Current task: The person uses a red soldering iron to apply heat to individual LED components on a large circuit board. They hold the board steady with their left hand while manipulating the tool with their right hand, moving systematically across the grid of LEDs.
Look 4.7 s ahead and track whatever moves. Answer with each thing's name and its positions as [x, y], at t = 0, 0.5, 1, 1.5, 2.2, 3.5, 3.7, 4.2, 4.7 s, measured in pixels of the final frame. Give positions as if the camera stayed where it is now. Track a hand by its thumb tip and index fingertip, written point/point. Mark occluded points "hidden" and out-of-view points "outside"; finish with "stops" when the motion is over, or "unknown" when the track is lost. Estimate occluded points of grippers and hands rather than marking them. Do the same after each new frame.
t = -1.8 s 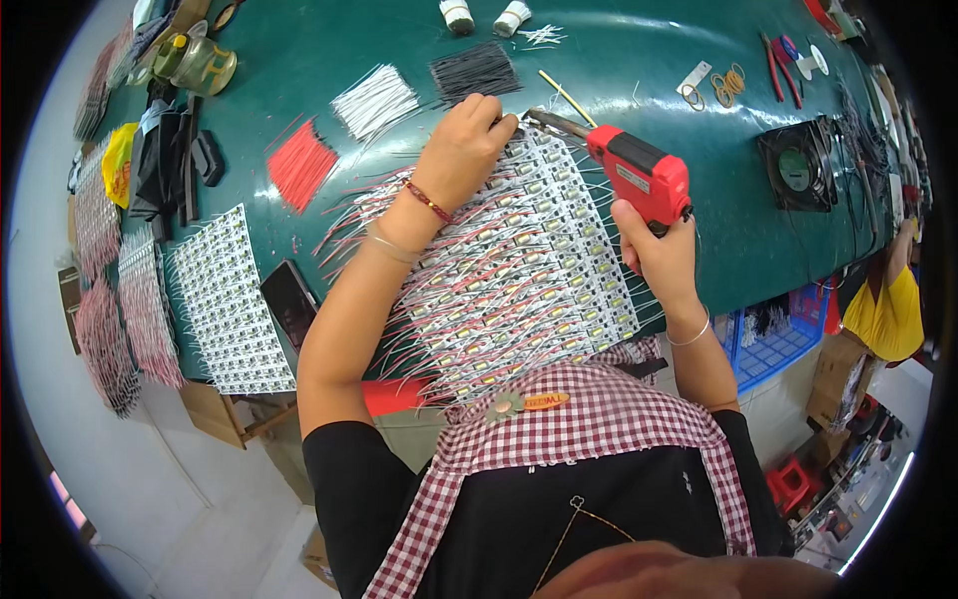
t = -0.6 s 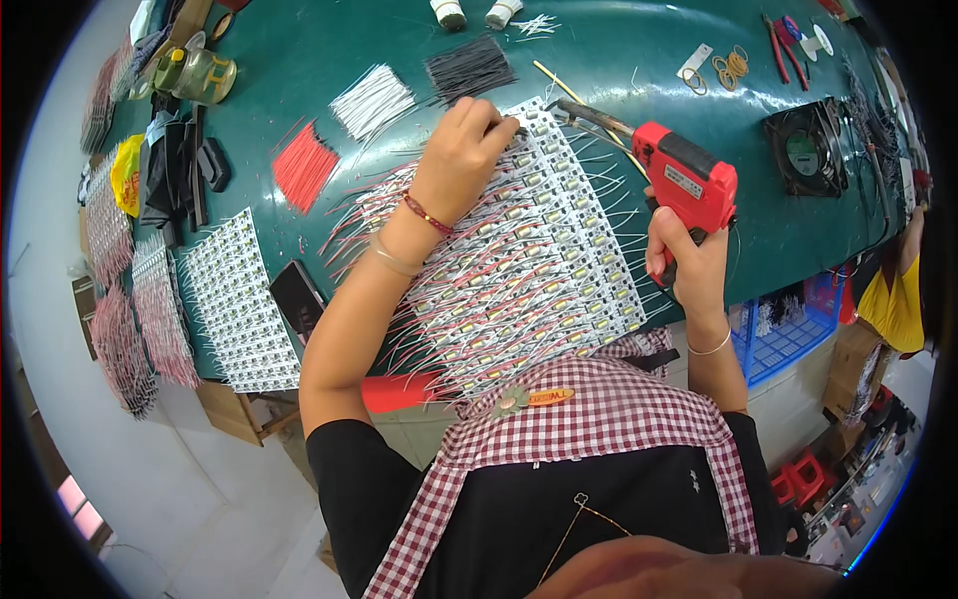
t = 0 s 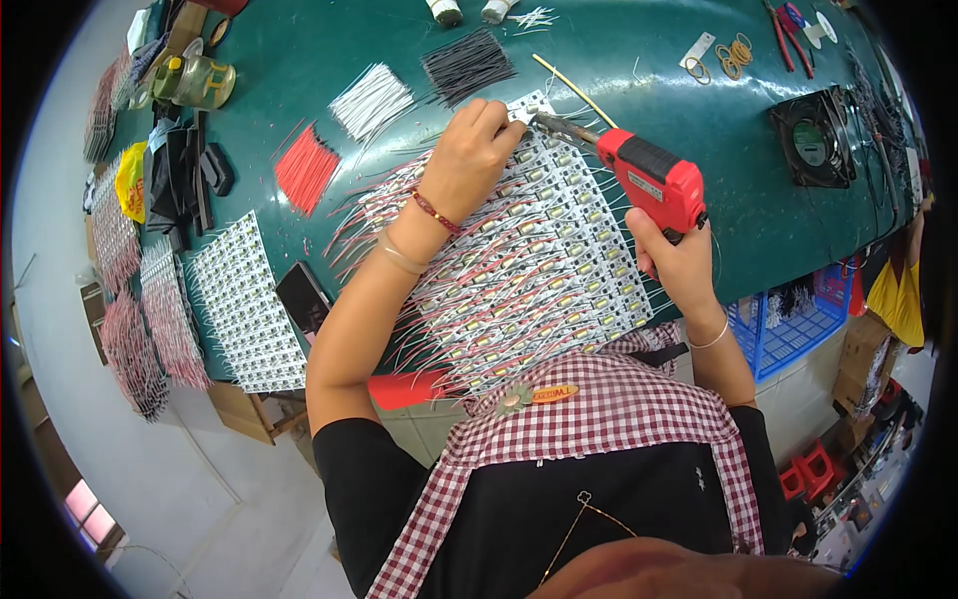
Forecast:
red soldering iron: [651, 177] [660, 173] [681, 169] [684, 184] [675, 195] [683, 201] [691, 200] [709, 196] [711, 201]
left hand: [502, 140]/[523, 127] [503, 140]/[522, 126] [503, 138]/[524, 127] [508, 153]/[533, 139] [512, 158]/[533, 145] [511, 156]/[531, 146] [497, 156]/[516, 145] [501, 130]/[500, 127] [502, 138]/[515, 133]
right hand: [627, 214]/[630, 222] [634, 209]/[637, 216] [653, 205]/[649, 207] [661, 220]/[652, 204] [650, 230]/[647, 223] [655, 232]/[657, 245] [665, 232]/[661, 232] [681, 227]/[672, 206] [684, 232]/[674, 213]

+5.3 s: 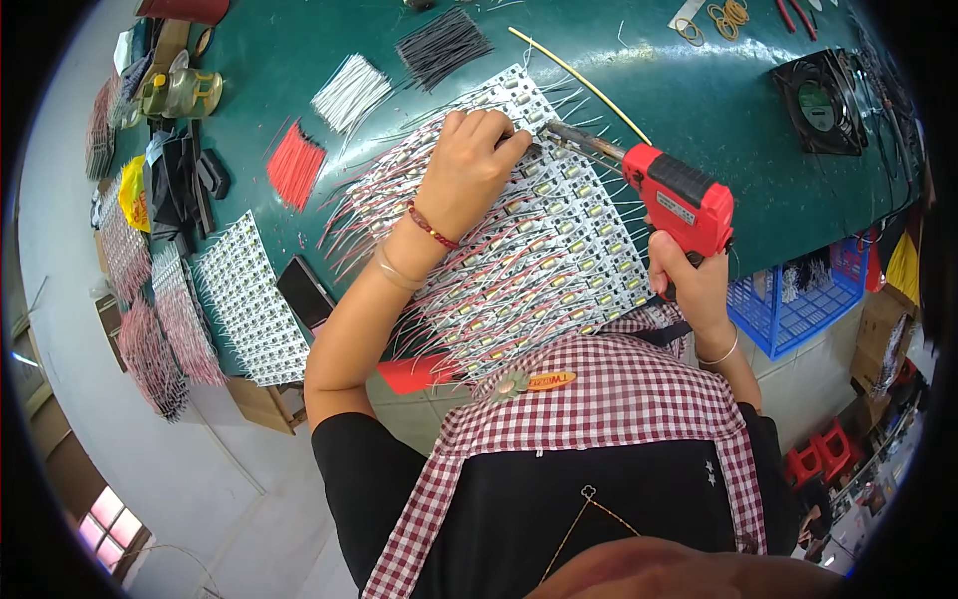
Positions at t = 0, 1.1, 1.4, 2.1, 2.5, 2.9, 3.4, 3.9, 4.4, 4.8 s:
red soldering iron: [680, 199] [690, 225] [690, 231] [682, 238] [688, 237] [686, 238] [696, 241] [693, 258] [691, 267] [696, 271]
left hand: [502, 152]/[526, 140] [513, 172]/[533, 157] [515, 170]/[537, 158] [514, 172]/[540, 159] [517, 171]/[538, 159] [520, 171]/[538, 160] [519, 175]/[539, 159] [525, 194]/[548, 176] stops
right hand: [648, 234]/[652, 241] [659, 262]/[659, 261] [658, 268]/[660, 268] [656, 270]/[652, 253] [659, 269]/[653, 246] [656, 271]/[653, 249] [664, 274]/[660, 249] [663, 286]/[658, 277] [651, 302]/[653, 293] [658, 300]/[654, 298]

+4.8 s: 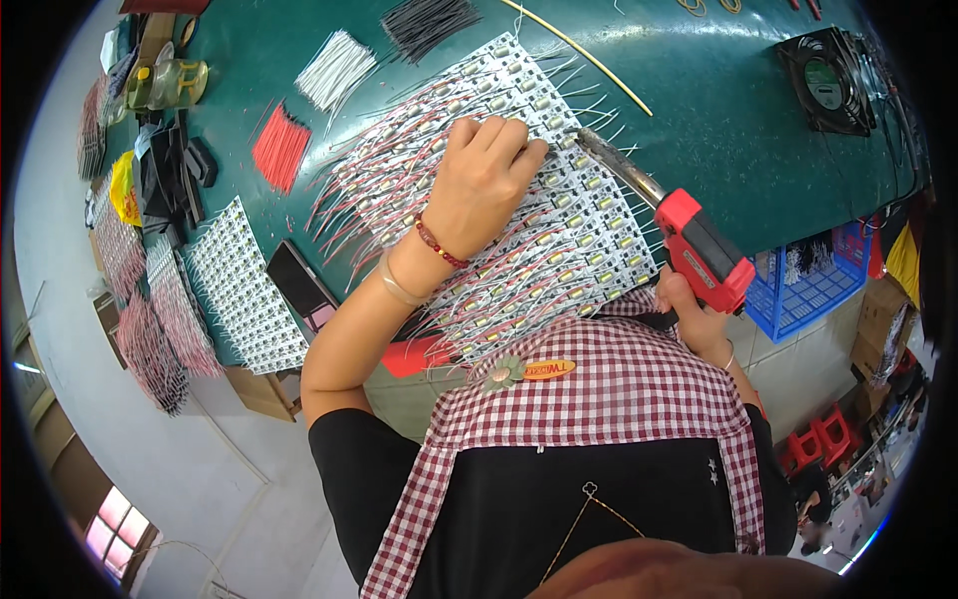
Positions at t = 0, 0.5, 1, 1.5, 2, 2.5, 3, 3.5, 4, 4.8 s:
red soldering iron: [700, 247] [707, 256] [689, 264] [692, 272] [685, 269] [699, 269] [706, 276] [693, 285] [697, 290] [701, 291]
short black wires: hidden hidden hidden hidden hidden hidden [558, 167] [571, 184] hidden hidden
left hand: [521, 163]/[541, 149] [523, 174]/[553, 158] [528, 186]/[552, 166] [531, 187]/[553, 167] [528, 187]/[553, 167] [527, 181]/[551, 171] [515, 186]/[542, 162] [541, 206]/[565, 185] stops
right hand: [661, 277]/[657, 275] [671, 284]/[667, 269] [651, 297]/[654, 284] [662, 294]/[662, 302] [647, 298]/[651, 287] [663, 295]/[658, 292] [671, 301]/[666, 304] [655, 314]/[657, 305] stops

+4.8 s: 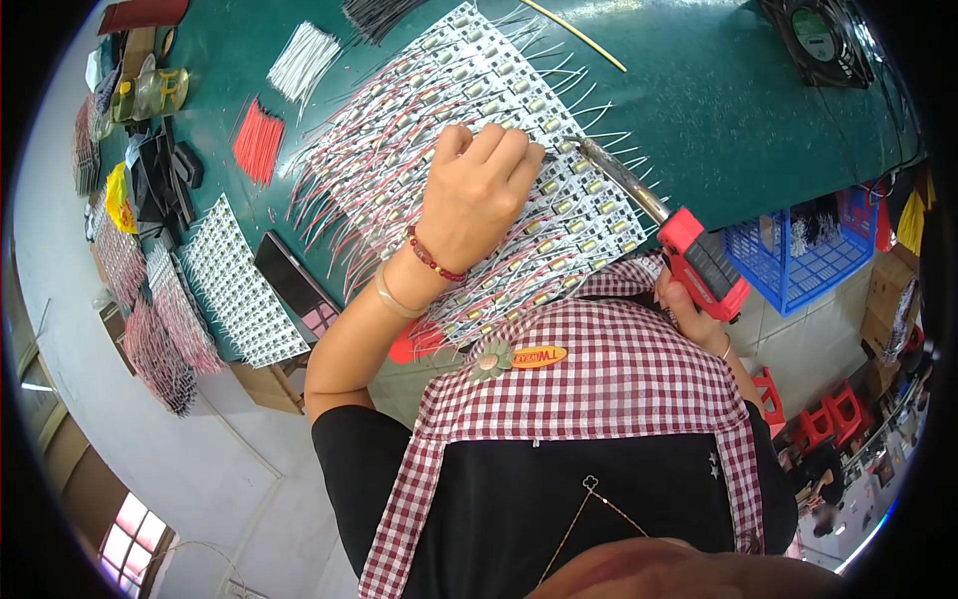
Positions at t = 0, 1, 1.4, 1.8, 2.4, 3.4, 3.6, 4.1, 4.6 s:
red soldering iron: [700, 261] [701, 273] [697, 277] [697, 279] [713, 283] [703, 294] [699, 291] [713, 294] [706, 304]
left hand: [517, 171]/[536, 152] [527, 194]/[555, 174] [529, 192]/[553, 177] [531, 191]/[554, 177] [535, 208]/[565, 183] [542, 209]/[567, 193] [543, 209]/[568, 193] [541, 209]/[568, 194] [553, 222]/[578, 208]
right hand: [658, 288]/[658, 275] [661, 300]/[662, 289] [659, 304]/[662, 289] [660, 303]/[662, 289] [669, 310]/[669, 296] [666, 320]/[670, 307] [666, 318]/[668, 302] [671, 322]/[670, 305] [669, 330]/[672, 318]

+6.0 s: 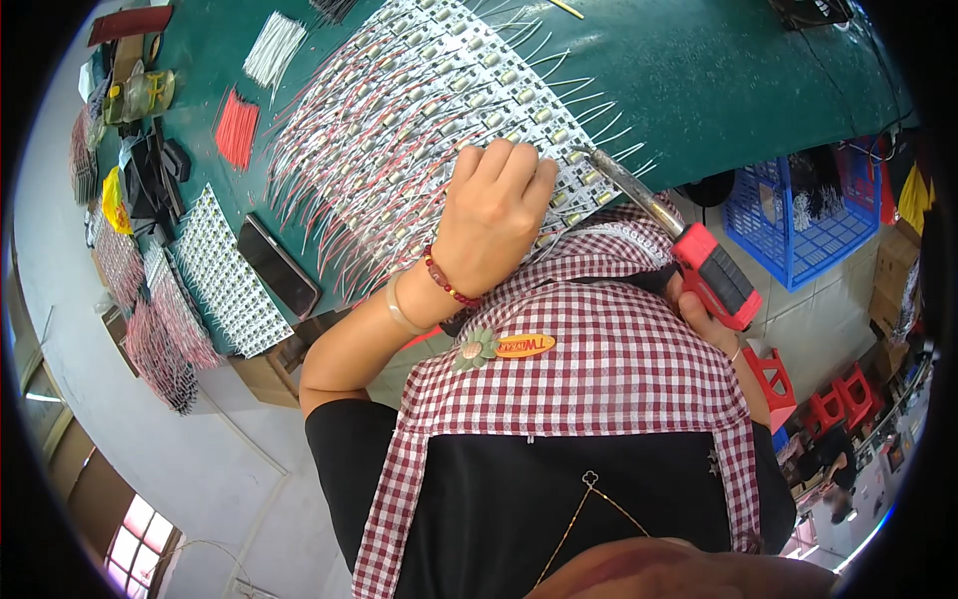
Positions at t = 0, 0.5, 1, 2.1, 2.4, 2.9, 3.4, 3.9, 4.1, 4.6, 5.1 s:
red soldering iron: [714, 273] [706, 272] [878, 252] [849, 183] [732, 259] [708, 273] [704, 278] [703, 280] [710, 281] [702, 279] [726, 270]
left hand: [531, 189]/[555, 166] [532, 187]/[554, 165] [522, 189]/[544, 169] [491, 203]/[521, 183] [536, 190]/[555, 176] [541, 195]/[562, 174] stops
right hand: [669, 305]/[671, 292] [665, 297]/[667, 284] [858, 271]/[842, 204] [828, 209]/[813, 157] [698, 290]/[693, 260] [671, 299]/[672, 289] [666, 304]/[668, 293] [665, 308]/[668, 290] [667, 308]/[669, 289] [664, 304]/[669, 291] [690, 299]/[685, 275]

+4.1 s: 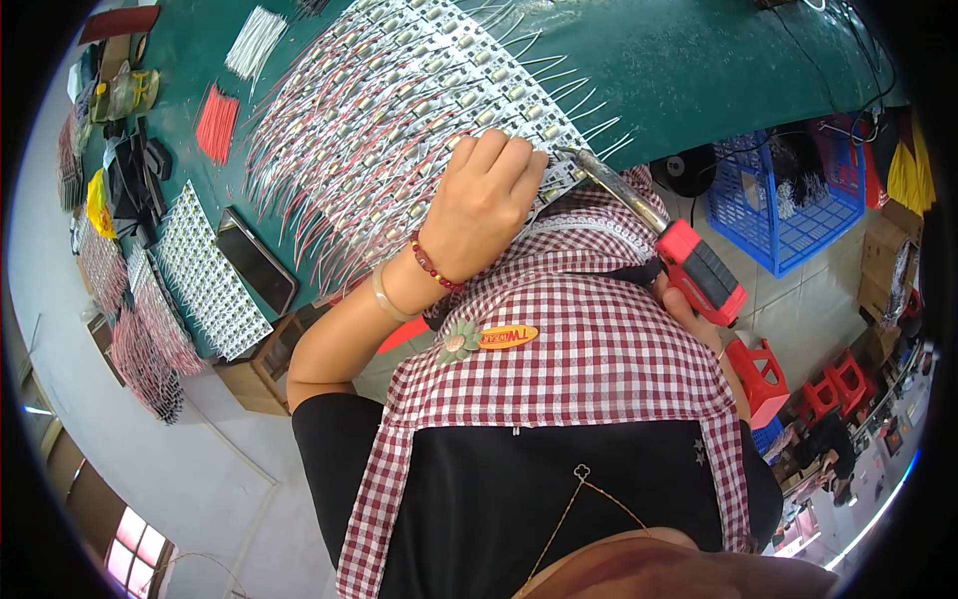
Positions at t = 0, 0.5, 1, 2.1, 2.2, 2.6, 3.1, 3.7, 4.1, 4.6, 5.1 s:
red soldering iron: [698, 268] [690, 266] [715, 255] [699, 278] [708, 282] [714, 274] [707, 286] [762, 230] [783, 144] [790, 117] [768, 70]
right hand: [654, 296]/[655, 278] [651, 293]/[656, 279] [679, 285]/[673, 261] [657, 304]/[657, 291] [661, 306]/[660, 295] [670, 302]/[666, 293] [658, 305]/[663, 286] [736, 256]/[715, 206] [770, 169]/[732, 126] [771, 141]/[734, 101] [759, 110]/[712, 64]

